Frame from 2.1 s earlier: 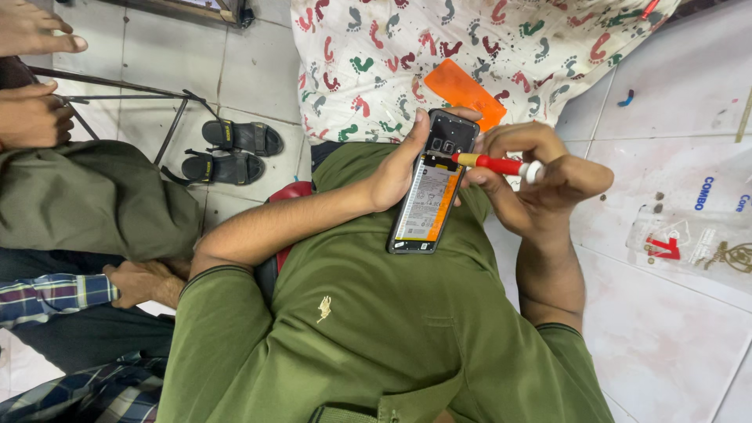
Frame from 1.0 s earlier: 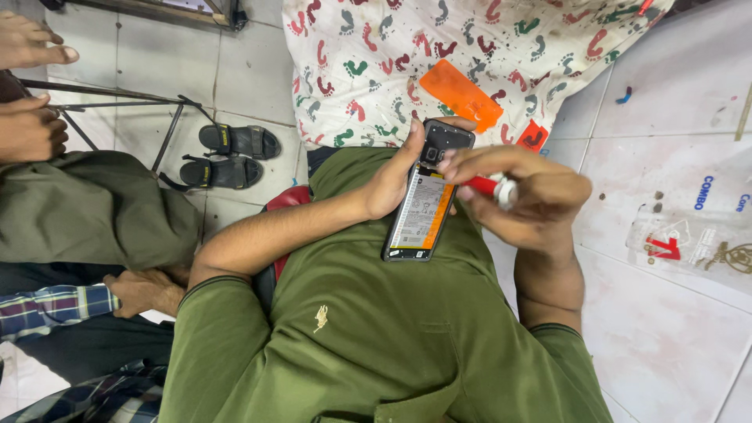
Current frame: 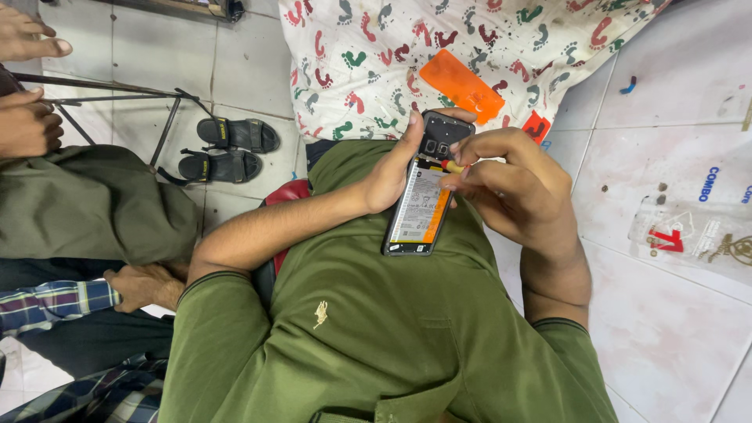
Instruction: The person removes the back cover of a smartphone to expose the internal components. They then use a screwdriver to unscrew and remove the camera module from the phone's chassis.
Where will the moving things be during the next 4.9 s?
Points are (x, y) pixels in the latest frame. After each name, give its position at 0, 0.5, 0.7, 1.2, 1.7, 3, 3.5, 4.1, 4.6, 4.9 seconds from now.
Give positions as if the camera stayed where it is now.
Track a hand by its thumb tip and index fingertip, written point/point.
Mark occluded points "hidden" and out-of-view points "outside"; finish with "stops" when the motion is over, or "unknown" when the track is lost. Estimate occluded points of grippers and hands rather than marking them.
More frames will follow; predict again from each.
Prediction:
red precision screwdriver with white cap: (465, 173) (476, 172) (445, 173) (422, 168) (441, 150) (450, 151) (451, 95) (497, 100) (461, 154) (468, 142)
left hand: (407, 112)/(466, 121) (411, 119)/(473, 129) (411, 112)/(463, 142) (401, 117)/(457, 128) (407, 114)/(454, 135) (407, 111)/(469, 134) (406, 112)/(475, 143) (400, 108)/(472, 131) (404, 115)/(470, 145) (407, 116)/(472, 151)
right hand: (448, 186)/(481, 171) (442, 187)/(504, 180) (433, 182)/(468, 180) (437, 176)/(438, 169) (434, 168)/(457, 141) (436, 168)/(468, 140) (449, 102)/(476, 44) (482, 112)/(553, 89) (446, 172)/(502, 160) (459, 153)/(510, 134)

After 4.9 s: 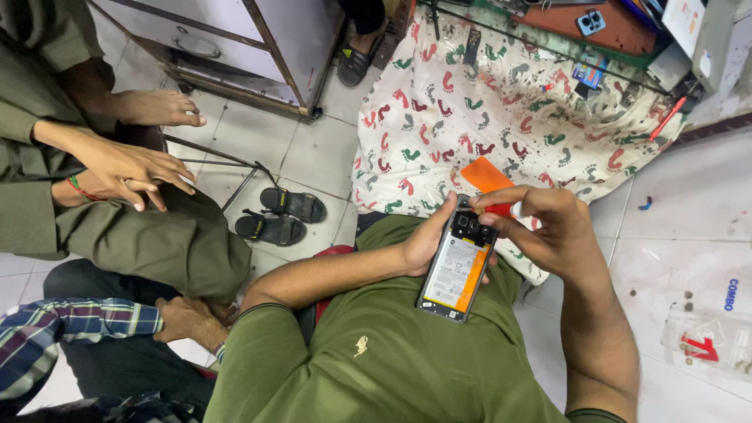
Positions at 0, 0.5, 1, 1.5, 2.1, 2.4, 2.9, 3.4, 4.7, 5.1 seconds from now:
red precision screwdriver with white cap: (495, 209) (493, 205) (494, 208) (491, 218) (492, 217) (488, 215) (485, 221) (489, 221) (536, 189) (520, 204)
left hand: (448, 193)/(497, 225) (445, 193)/(494, 223) (444, 196)/(494, 222) (447, 193)/(495, 222) (448, 194)/(502, 229) (450, 192)/(502, 228) (448, 198)/(498, 213) (451, 194)/(502, 219) (452, 190)/(506, 204) (457, 190)/(505, 217)
right hand: (488, 218)/(526, 205) (485, 222)/(529, 200) (483, 224)/(528, 206) (485, 231)/(519, 216) (486, 232)/(521, 215) (485, 230)/(522, 210) (480, 232)/(514, 215) (482, 225)/(520, 211) (530, 198)/(585, 189) (505, 213)/(559, 210)

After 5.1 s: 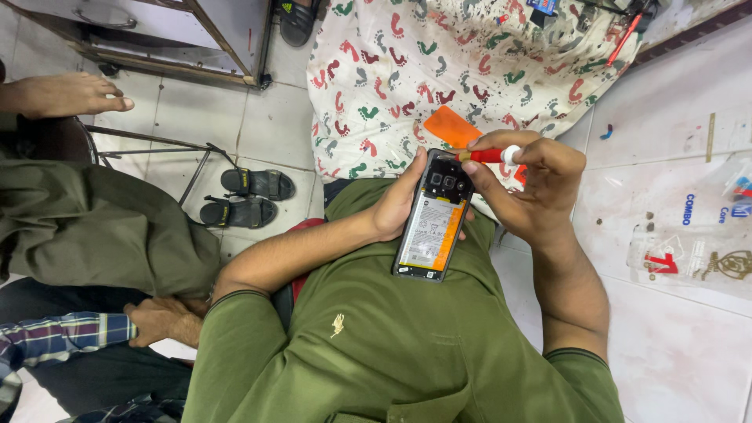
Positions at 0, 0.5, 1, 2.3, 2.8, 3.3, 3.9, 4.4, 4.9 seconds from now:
red precision screwdriver with white cap: (483, 155) (472, 164) (466, 174) (475, 172) (476, 166) (476, 155) (475, 120) (504, 134) (479, 171)
left hand: (418, 147)/(472, 170) (413, 147)/(474, 165) (415, 151)/(474, 175) (418, 153)/(479, 173) (419, 153)/(474, 170) (417, 151)/(471, 179) (418, 151)/(476, 158) (412, 149)/(469, 154) (417, 151)/(466, 164)
right hand: (469, 166)/(525, 156) (475, 180)/(512, 162) (472, 189)/(506, 168) (467, 180)/(510, 158) (466, 179)/(509, 159) (462, 176)/(513, 150) (484, 122)/(515, 84) (505, 142)/(555, 124) (455, 180)/(514, 176)

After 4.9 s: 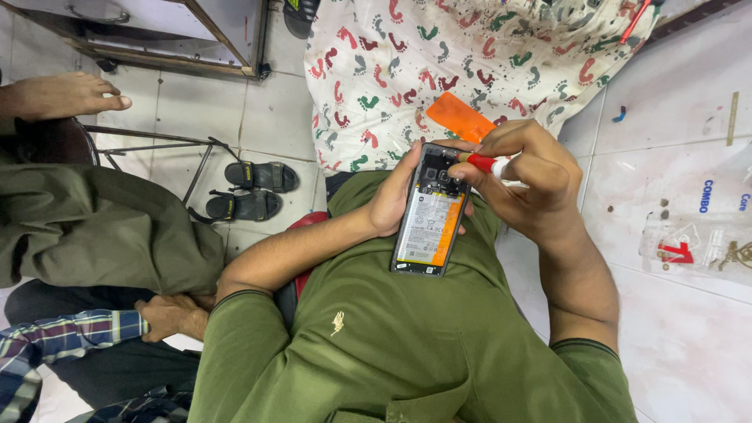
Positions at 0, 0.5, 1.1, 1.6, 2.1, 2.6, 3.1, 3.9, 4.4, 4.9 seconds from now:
red precision screwdriver with white cap: (478, 162) (482, 150) (475, 154) (484, 142) (482, 156) (475, 160) (503, 124) (522, 127) (493, 157) (480, 149)
right hand: (454, 172)/(515, 166) (461, 161)/(514, 143) (479, 171)/(517, 146) (479, 160)/(525, 133) (475, 179)/(524, 150) (479, 170)/(521, 147) (498, 136)/(558, 106) (514, 130)/(579, 118) (468, 172)/(524, 165) (467, 166)/(511, 153)

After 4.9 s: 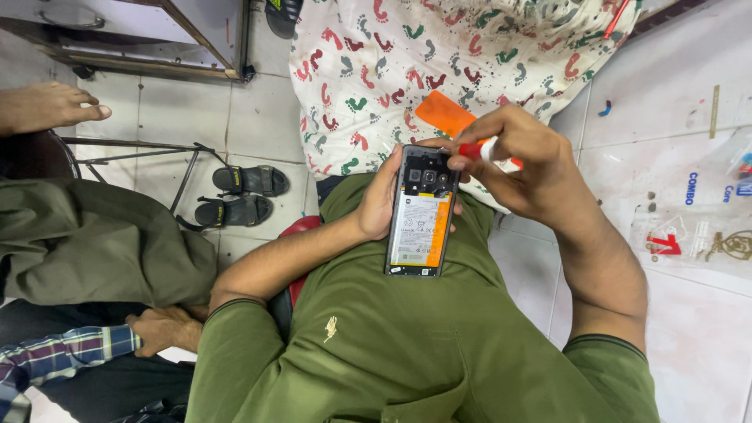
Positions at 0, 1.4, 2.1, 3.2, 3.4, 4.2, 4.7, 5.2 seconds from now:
red precision screwdriver with white cap: (469, 150) (471, 158) (486, 144) (505, 116) (488, 146) (468, 154) (465, 169) (467, 150)
left hand: (393, 142)/(453, 145) (393, 143)/(446, 144) (392, 146)/(453, 148) (393, 144)/(455, 145) (390, 143)/(450, 143) (397, 149)/(452, 161) (395, 151)/(444, 151) (397, 149)/(449, 150)
right hand: (457, 167)/(501, 154) (470, 168)/(512, 155) (469, 167)/(525, 146) (509, 122)/(559, 81) (482, 152)/(543, 132) (456, 164)/(513, 147) (457, 174)/(495, 156) (454, 170)/(503, 151)

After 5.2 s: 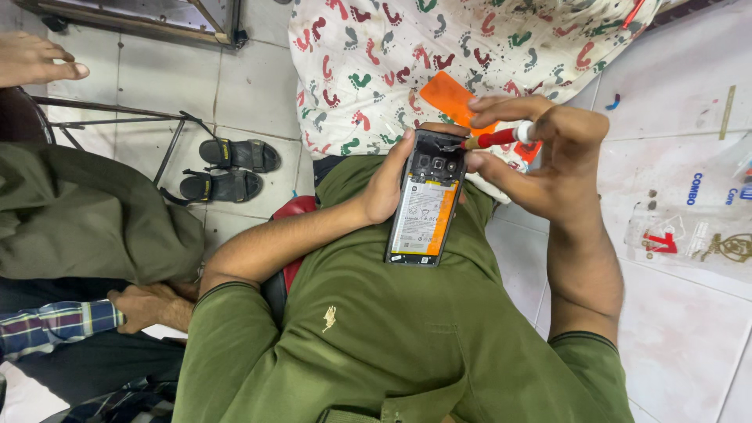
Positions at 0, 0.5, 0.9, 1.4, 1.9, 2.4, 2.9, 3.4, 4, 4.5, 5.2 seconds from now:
red precision screwdriver with white cap: (491, 139) (494, 137) (495, 153) (508, 106) (510, 113) (505, 160) (481, 195) (472, 205) (489, 182) (484, 166) (489, 170)
left hand: (409, 131)/(462, 137) (405, 128)/(457, 131) (403, 126)/(458, 131) (409, 122)/(475, 127) (407, 124)/(473, 130) (406, 124)/(465, 129) (406, 127)/(464, 133) stops
right hand: (473, 160)/(532, 143) (486, 154)/(552, 136) (481, 159)/(547, 150) (519, 105)/(568, 67) (522, 115)/(567, 84) (497, 167)/(566, 156) (472, 207)/(525, 210) (481, 215)/(512, 222) (462, 189)/(526, 189) (465, 182)/(533, 167) (473, 176)/(522, 163)

